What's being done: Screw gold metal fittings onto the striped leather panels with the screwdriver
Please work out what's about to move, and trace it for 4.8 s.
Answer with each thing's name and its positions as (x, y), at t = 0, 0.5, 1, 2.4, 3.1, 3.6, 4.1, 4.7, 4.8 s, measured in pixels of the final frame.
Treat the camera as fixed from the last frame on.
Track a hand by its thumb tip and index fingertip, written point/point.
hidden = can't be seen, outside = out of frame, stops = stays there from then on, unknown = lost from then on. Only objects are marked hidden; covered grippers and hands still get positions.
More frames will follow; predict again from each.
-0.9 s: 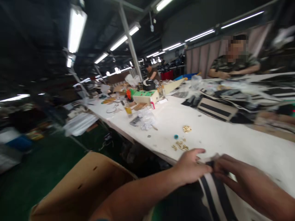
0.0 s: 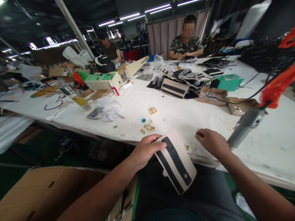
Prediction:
striped beige and black leather panel: (175, 165) (172, 164) (180, 165) (202, 169) (192, 160) (192, 152) (192, 151) (193, 155) (192, 156)
small gold metal fitting: (187, 148) (193, 149) (198, 150) hidden (211, 141) (208, 146) (201, 147) (200, 153) (200, 153)
left hand: (168, 145)/(167, 142) (163, 147)/(162, 145) (166, 145)/(164, 144) (206, 155)/(200, 150) (193, 149)/(189, 147) (193, 148)/(190, 150) (196, 152)/(192, 156) (196, 157)/(193, 160) (196, 158)/(193, 161)
right hand: (198, 135)/(197, 136) (187, 147)/(187, 148) (200, 147)/(198, 149) (210, 151)/(199, 144) (210, 143)/(204, 138) (205, 149)/(206, 146) (204, 150)/(199, 146) (201, 156)/(202, 158) (200, 156)/(201, 159)

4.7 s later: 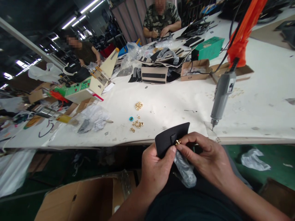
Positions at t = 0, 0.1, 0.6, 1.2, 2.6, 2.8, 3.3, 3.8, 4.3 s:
striped beige and black leather panel: (173, 146) (172, 147) (173, 145) (175, 145) (176, 157) (165, 160) (134, 169) (101, 173) (103, 167)
awl with pale handle: (109, 121) (109, 121) (109, 121) (109, 121) (109, 121) (109, 121) (109, 121) (109, 121) (115, 141)
left hand: (175, 147)/(174, 150) (175, 148)/(174, 151) (175, 150)/(174, 147) (174, 150)/(177, 144) (173, 153)/(175, 149) (163, 155)/(166, 151) (128, 167)/(135, 159) (89, 172)/(104, 167) (95, 163)/(102, 161)
right hand: (179, 145)/(181, 147) (179, 145)/(181, 147) (178, 145)/(180, 147) (181, 146)/(181, 150) (180, 151)/(182, 151) (179, 144)/(182, 142) (162, 126)/(166, 123) (105, 129)/(106, 125) (106, 143)/(111, 144)

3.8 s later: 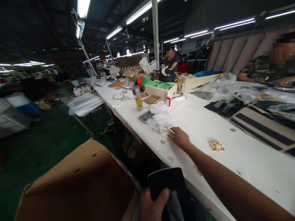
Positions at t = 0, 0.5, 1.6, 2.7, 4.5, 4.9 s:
striped beige and black leather panel: (171, 196) (172, 187) (223, 219) outside (202, 212) outside
awl with pale handle: (170, 131) (191, 165) outside hidden (177, 130) (177, 130)
left hand: (167, 184)/(167, 184) (168, 174)/(166, 172) (222, 211)/(215, 203) outside (204, 203)/(194, 195) outside
right hand: (170, 134)/(171, 131) (194, 166)/(193, 169) outside outside unknown

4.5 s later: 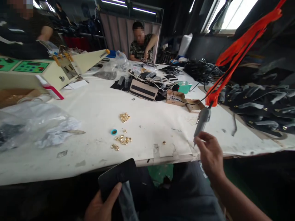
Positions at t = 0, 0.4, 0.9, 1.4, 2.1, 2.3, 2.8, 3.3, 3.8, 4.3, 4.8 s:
striped beige and black leather panel: (124, 189) (152, 193) (192, 180) (198, 186) (194, 186) (195, 188) (195, 187) (198, 188) (196, 187) (193, 184) (193, 184)
gray electric screwdriver: (202, 123) (205, 124) (290, 146) (284, 161) (268, 166) (276, 170) (275, 172) (261, 163) (268, 175) (256, 163) (256, 172)
left hand: (120, 183)/(118, 182) (148, 178)/(144, 174) (187, 165)/(183, 164) (195, 170)/(190, 169) (189, 170)/(186, 176) (189, 172)/(185, 177) (190, 171)/(186, 176) (193, 172)/(190, 179) (192, 169)/(187, 173) (188, 170)/(185, 178) (188, 168)/(185, 175)
right hand: (196, 138)/(199, 134) (194, 124)/(195, 127) (246, 140)/(237, 147) (237, 153)/(234, 160) (227, 158)/(224, 160) (239, 159)/(231, 160) (240, 163)/(230, 161) (225, 158)/(224, 163) (228, 168)/(224, 166) (211, 154)/(216, 162) (208, 161)/(214, 165)

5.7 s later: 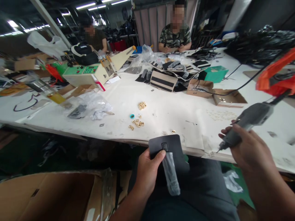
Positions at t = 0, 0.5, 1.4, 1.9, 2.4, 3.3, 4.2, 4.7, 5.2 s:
striped beige and black leather panel: (169, 161) (160, 162) (155, 159) (155, 160) (154, 162) (167, 150) (168, 149) (166, 150) (163, 151)
small gold metal fitting: (173, 131) (173, 131) hidden hidden (170, 135) (170, 146) (172, 147) (171, 147) (168, 149)
gray electric screwdriver: (245, 125) hidden hidden hidden hidden (237, 124) stops
left hand: (166, 151)/(164, 149) (158, 151)/(157, 150) (150, 159)/(149, 154) unknown

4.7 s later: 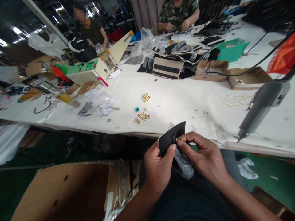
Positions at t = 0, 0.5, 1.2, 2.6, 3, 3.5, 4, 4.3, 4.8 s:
striped beige and black leather panel: (173, 142) (170, 143) (170, 140) (185, 153) (180, 156) (177, 155) stops
left hand: (174, 145)/(174, 145) (171, 147)/(172, 147) (169, 147)/(173, 143) (181, 136)/(164, 116) (178, 130)/(174, 122) (177, 131)/(173, 123) (177, 131)/(173, 119) (176, 130)/(180, 124) (178, 131)/(180, 127)
right hand: (179, 141)/(180, 144) (176, 144)/(175, 144) (175, 141)/(174, 145) (188, 135)/(186, 142) (181, 128)/(182, 135) (180, 129)/(181, 132) (182, 130)/(184, 127) (181, 130)/(183, 127) (196, 118)/(196, 118)

